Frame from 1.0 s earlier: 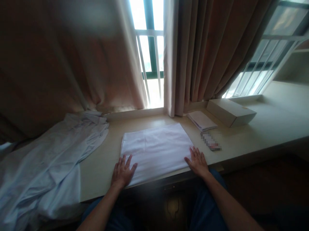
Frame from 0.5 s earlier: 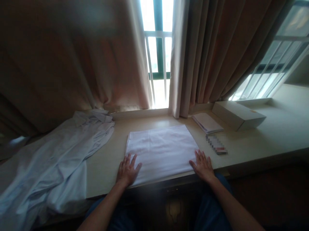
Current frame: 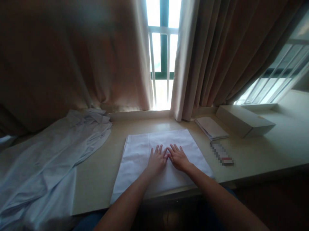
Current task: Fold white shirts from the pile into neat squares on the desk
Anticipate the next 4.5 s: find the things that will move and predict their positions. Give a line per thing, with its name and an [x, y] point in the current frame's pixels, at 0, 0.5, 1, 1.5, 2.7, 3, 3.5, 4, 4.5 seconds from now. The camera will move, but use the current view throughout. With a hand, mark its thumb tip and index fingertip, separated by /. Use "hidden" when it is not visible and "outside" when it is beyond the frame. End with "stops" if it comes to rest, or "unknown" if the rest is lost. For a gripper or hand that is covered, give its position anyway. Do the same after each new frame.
white folded shirt: [161, 162] [161, 162] [161, 162] [161, 162] [161, 162] [161, 162] [164, 170] stops
left hand: [167, 156]/[167, 148] [156, 140]/[155, 135] [135, 140]/[132, 135] [146, 157]/[143, 148] [107, 211]/[127, 193] [110, 210]/[127, 194] [103, 216]/[124, 197] [107, 210]/[121, 195] [107, 209]/[119, 196]
right hand: [169, 154]/[169, 147] [160, 139]/[161, 134] [181, 134]/[183, 129] [169, 156]/[169, 147] [216, 187]/[204, 177] [216, 188]/[206, 179] [218, 190]/[207, 183] [219, 192]/[207, 183] [222, 196]/[208, 183]

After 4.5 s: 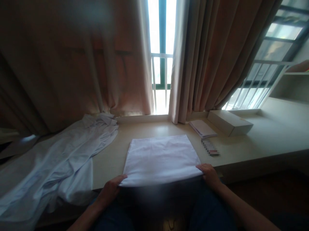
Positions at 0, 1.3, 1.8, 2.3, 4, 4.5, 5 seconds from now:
left hand: [119, 185]/[128, 177] [122, 128]/[122, 126] [137, 136]/[136, 135] [133, 142]/[130, 143] [139, 147]/[133, 149] [139, 146]/[139, 147] [135, 149]/[135, 147]
right hand: [206, 175]/[196, 167] [197, 123]/[195, 123] [181, 131]/[183, 131] [185, 139]/[187, 135] [194, 147]/[194, 147] stops

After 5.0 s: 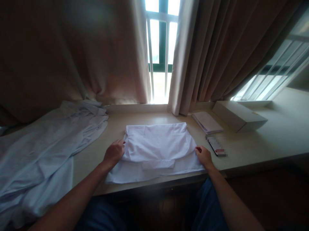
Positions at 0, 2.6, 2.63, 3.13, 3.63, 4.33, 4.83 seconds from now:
left hand: [125, 148]/[126, 145] [127, 138]/[125, 138] [127, 138]/[125, 138] unknown
right hand: [196, 149]/[196, 148] [196, 149]/[195, 149] [196, 149]/[195, 149] [196, 147]/[195, 147] [197, 147]/[196, 148] [196, 146]/[195, 145] [191, 144]/[194, 144]

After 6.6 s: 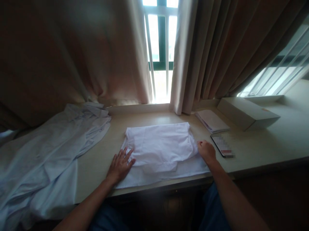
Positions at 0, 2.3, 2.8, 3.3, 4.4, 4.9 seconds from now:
right hand: [198, 142]/[198, 144] [188, 126]/[190, 127] [191, 144]/[193, 147] [187, 134]/[190, 130] [182, 151]/[185, 141] unknown

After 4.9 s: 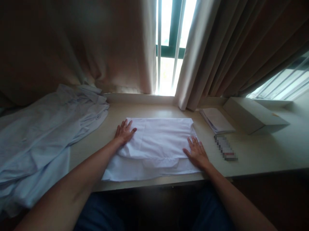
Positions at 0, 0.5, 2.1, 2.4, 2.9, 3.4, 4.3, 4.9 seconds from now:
left hand: [136, 129]/[132, 121] [119, 167]/[118, 154] [113, 157]/[116, 154] [122, 131]/[120, 128] [132, 123]/[127, 124] [131, 121]/[127, 121] [135, 133]/[132, 125] [137, 129]/[132, 122]

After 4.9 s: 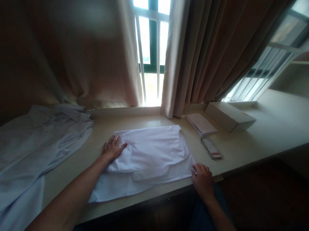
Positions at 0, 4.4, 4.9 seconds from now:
white folded shirt: [146, 160] hidden [154, 162]
right hand: [194, 171]/[193, 167] [149, 168]/[152, 164] [181, 175]/[180, 163]

